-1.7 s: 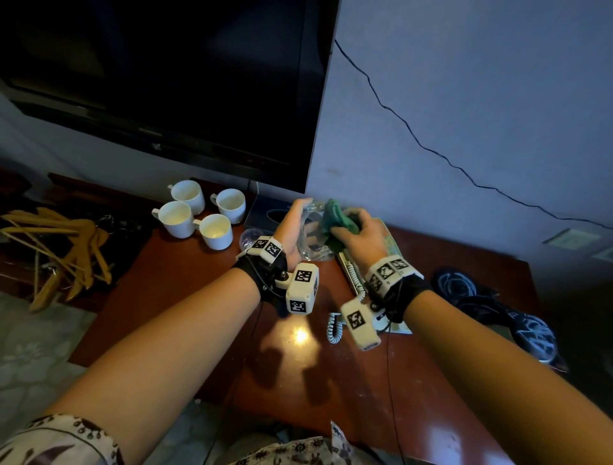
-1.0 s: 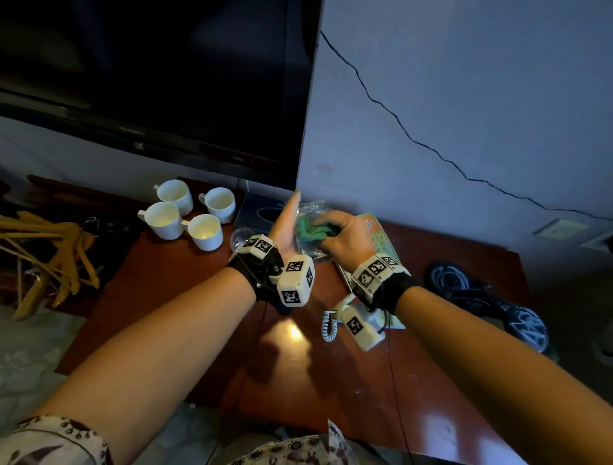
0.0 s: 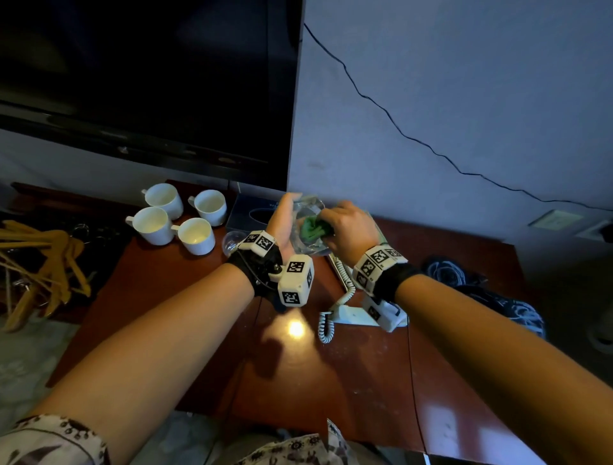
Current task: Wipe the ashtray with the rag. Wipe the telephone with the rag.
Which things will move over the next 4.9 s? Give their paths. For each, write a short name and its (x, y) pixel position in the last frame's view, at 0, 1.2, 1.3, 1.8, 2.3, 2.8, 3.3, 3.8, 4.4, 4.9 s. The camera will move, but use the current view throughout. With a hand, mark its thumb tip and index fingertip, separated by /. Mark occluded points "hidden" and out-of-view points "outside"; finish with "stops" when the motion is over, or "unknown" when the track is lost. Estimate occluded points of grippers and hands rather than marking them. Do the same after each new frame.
clear glass ashtray: (309, 226) (283, 231) (284, 235) (283, 259) (284, 281) (283, 277) (282, 272) (279, 261) (279, 266) (279, 266)
green rag: (313, 229) (317, 251) (313, 254) (307, 276) (306, 294) (304, 292) (301, 287) (320, 278) (398, 311) (364, 311)
cream telephone handset: (363, 315) (363, 315) (363, 315) (363, 315) (363, 315) (363, 315) (363, 315) (363, 315) (373, 313) (396, 314)
left hand: (309, 197)/(329, 210) (264, 195)/(295, 224) (267, 196)/(290, 230) (281, 281)/(275, 232) (278, 296)/(277, 253) (272, 292)/(276, 254) (270, 285)/(273, 249) (294, 274)/(296, 258) (339, 317)/(336, 289) (352, 325)/(345, 302)
right hand: (328, 237)/(323, 227) (303, 224)/(304, 239) (293, 234)/(299, 247) (292, 255)/(296, 263) (289, 278)/(300, 283) (292, 279)/(303, 280) (289, 273)/(301, 275) (317, 276)/(315, 275) (397, 316)/(409, 304) (362, 315)/(366, 309)

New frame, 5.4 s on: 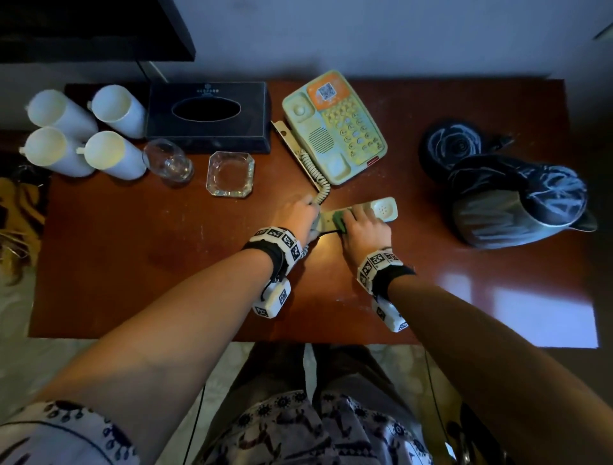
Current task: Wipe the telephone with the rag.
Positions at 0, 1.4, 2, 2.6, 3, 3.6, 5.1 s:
green rag: (339, 222) (332, 218) (340, 233) (405, 227) (418, 189) (366, 140) (386, 161)
cream telephone handset: (348, 217) (348, 213) (352, 210) (353, 210) (357, 203) (327, 183) (342, 206)
left hand: (313, 231)/(310, 222) (322, 231)/(309, 222) (323, 229)/(313, 217) (350, 227)/(343, 197) (369, 211)/(356, 200) (343, 178)/(334, 203) (362, 210)/(352, 218)
right hand: (347, 239)/(346, 228) (345, 234)/(338, 209) (351, 227)/(338, 221) (413, 227)/(404, 223) (426, 194)/(422, 180) (376, 157)/(369, 130) (397, 171)/(385, 147)

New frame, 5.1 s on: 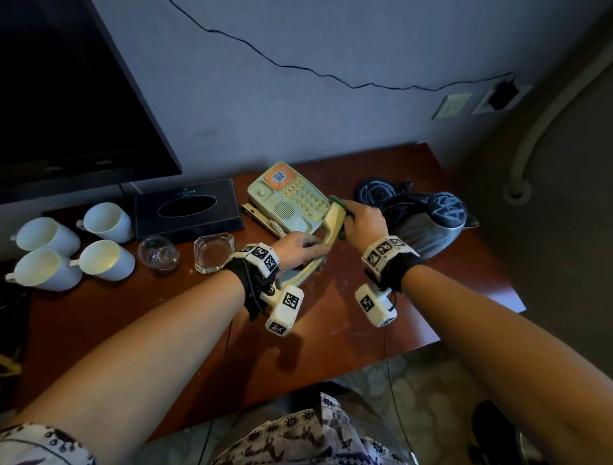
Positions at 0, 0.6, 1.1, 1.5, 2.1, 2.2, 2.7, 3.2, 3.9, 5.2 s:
green rag: (340, 211) (354, 208) (334, 235) (327, 233) (332, 228) (333, 226) (317, 218) (330, 190) (298, 211) (332, 187)
cream telephone handset: (319, 248) (322, 223) (306, 210) (294, 212) (287, 217) (286, 215) (294, 212) (298, 222) (302, 226) (336, 212)
left hand: (336, 244)/(329, 255) (331, 210)/(327, 214) (318, 198)/(316, 210) (314, 197)/(307, 213) (290, 197)/(290, 212) (290, 195)/(292, 212) (300, 194)/(301, 209) (284, 197)/(302, 208) (278, 193)/(309, 200) (321, 184)/(336, 188)
right hand: (349, 215)/(336, 203) (364, 212)/(350, 197) (345, 250)/(332, 235) (340, 252)/(325, 231) (344, 249)/(328, 231) (344, 249)/(328, 227) (322, 231)/(312, 218) (335, 197)/(331, 178) (310, 220)/(299, 206) (339, 189)/(333, 184)

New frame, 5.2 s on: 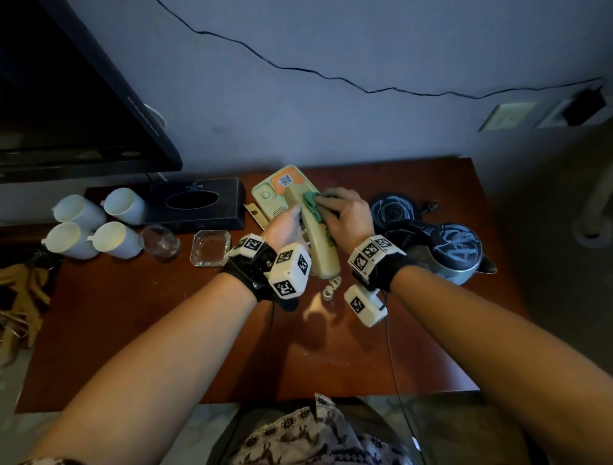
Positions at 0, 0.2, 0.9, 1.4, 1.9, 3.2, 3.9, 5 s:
green rag: (314, 204) (311, 219) (296, 234) (317, 246) (296, 215) (326, 220) (316, 200) (261, 243)
cream telephone handset: (315, 231) (307, 229) (291, 226) (275, 229) (277, 244) (291, 269) (285, 257) (258, 225)
left hand: (301, 200)/(321, 205) (291, 199)/(313, 210) (275, 204)/(275, 212) (280, 196)/(280, 208) (286, 228)/(287, 223) (306, 267)/(315, 246) (301, 247)/(308, 240) (261, 210)/(267, 221)
right hand: (321, 207)/(316, 200) (319, 228)/(312, 219) (303, 241)/(296, 232) (317, 236)/(313, 229) (305, 215)/(299, 205) (330, 210)/(324, 229) (318, 200)/(318, 199) (267, 240)/(264, 229)

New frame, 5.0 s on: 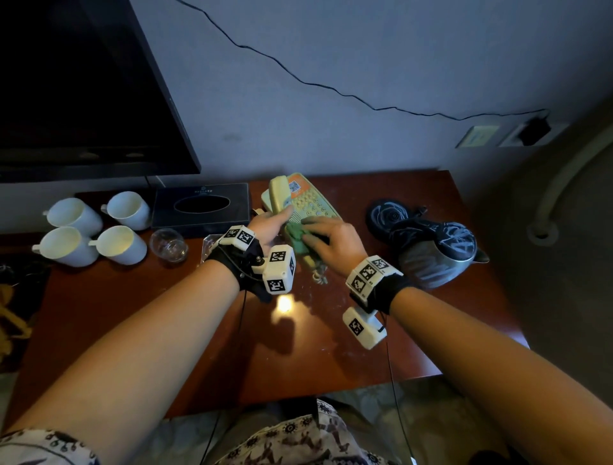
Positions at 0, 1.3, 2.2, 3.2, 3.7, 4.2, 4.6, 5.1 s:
green rag: (298, 238) (314, 233) (335, 258) (328, 211) (332, 208) (340, 232) (343, 223) (310, 202)
cream telephone handset: (289, 222) (289, 217) (285, 277) (280, 289) stops
cream telephone base with keypad: (305, 206) (305, 206) (305, 206) (305, 206) (300, 211) (306, 225) stops
left hand: (294, 208)/(296, 220) (293, 202)/(292, 208) (289, 294)/(282, 273) (283, 238)/(271, 240) (280, 239)/(261, 227) (277, 233)/(271, 215) (281, 235)/(265, 207) (288, 235)/(277, 189)
right hand: (305, 235)/(300, 225) (321, 226)/(317, 244) (331, 242)/(332, 255) (329, 210)/(327, 213) (341, 196)/(336, 198) (349, 219)/(348, 224) (346, 210)/(348, 213) (319, 204)/(310, 195)

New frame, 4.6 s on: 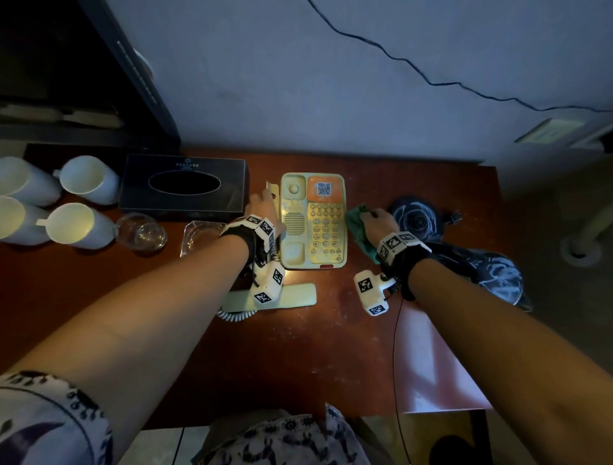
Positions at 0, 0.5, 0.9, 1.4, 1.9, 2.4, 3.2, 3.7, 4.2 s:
green rag: (358, 227) (321, 196) (312, 198) (312, 195) (331, 183) (326, 181) (336, 200) (300, 174) (298, 174)
left hand: (281, 233)/(264, 193) (289, 234)/(282, 171) (286, 239)/(284, 172) (287, 240)/(284, 172) (285, 237)/(284, 172) (282, 218)/(284, 171) (286, 238)/(283, 172) (285, 236)/(282, 172) (283, 228)/(282, 172)
right hand: (364, 213)/(366, 214) (333, 201)/(322, 188) (319, 203)/(313, 196) (321, 198)/(315, 194) (342, 186)/(335, 182) (333, 187)/(323, 182) (339, 201)/(338, 195) (305, 178)/(297, 172) (303, 179)/(296, 173)

